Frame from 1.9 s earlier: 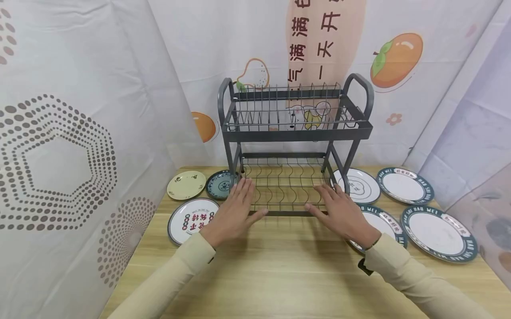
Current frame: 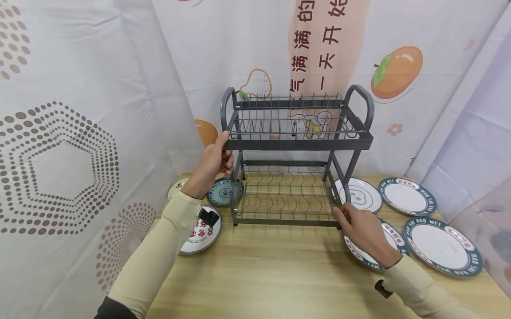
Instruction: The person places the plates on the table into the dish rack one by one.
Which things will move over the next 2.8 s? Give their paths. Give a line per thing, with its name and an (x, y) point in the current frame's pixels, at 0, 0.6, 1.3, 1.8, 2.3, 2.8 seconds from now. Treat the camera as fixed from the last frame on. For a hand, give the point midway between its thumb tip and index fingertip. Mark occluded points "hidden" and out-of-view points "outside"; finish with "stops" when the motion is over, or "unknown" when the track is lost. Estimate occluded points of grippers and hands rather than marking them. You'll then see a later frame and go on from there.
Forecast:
right hand: (337, 215) (348, 215) (371, 218) (388, 221) (411, 227) (436, 235)

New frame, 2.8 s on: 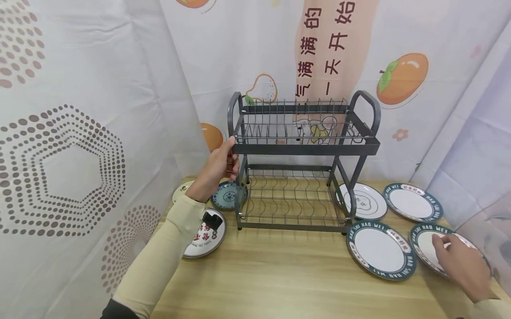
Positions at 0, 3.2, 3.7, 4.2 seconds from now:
white plate with teal lettered rim: (449, 252) hidden hidden (450, 240)

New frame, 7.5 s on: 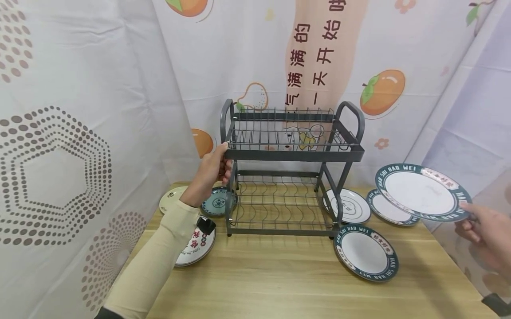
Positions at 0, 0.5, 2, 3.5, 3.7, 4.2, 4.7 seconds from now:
white plate with teal lettered rim: (422, 192) (427, 177) (422, 141) (383, 111) (382, 105) (369, 99) (351, 100)
right hand: (462, 207) (468, 189) (467, 146) (426, 127) (424, 120) (407, 107) (380, 102)

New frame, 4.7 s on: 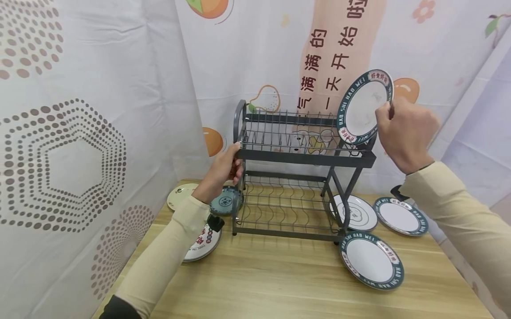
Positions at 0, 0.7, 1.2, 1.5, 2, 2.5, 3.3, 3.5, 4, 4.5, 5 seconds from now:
white plate with teal lettered rim: (366, 107) (356, 113) (359, 114) stops
right hand: (395, 110) (380, 115) (384, 117) (380, 122) (394, 146) (405, 173) (406, 204) (407, 211) (411, 233) (409, 249) (406, 257)

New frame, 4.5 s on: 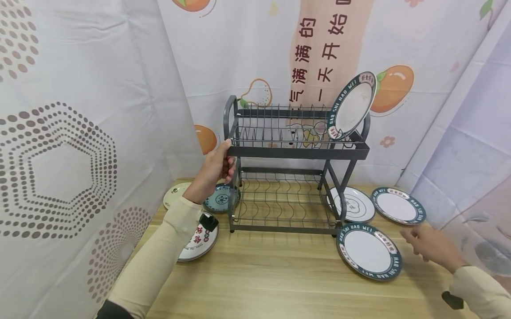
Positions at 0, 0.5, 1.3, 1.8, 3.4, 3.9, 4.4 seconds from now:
white plate with teal lettered rim: (370, 252) (370, 252) (371, 253) (371, 254) hidden (399, 219) (407, 208)
right hand: (407, 239) (403, 248) (397, 262) (399, 265) unknown

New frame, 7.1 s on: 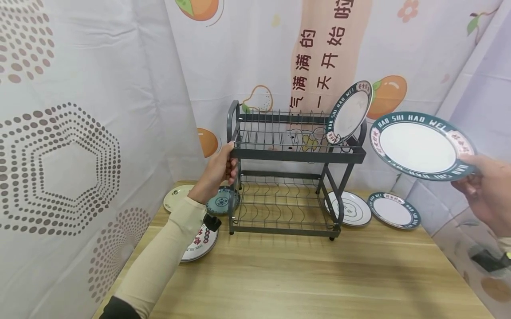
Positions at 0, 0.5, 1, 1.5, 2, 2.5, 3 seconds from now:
white plate with teal lettered rim: hidden hidden hidden (381, 118) (369, 109) (358, 101) (355, 101)

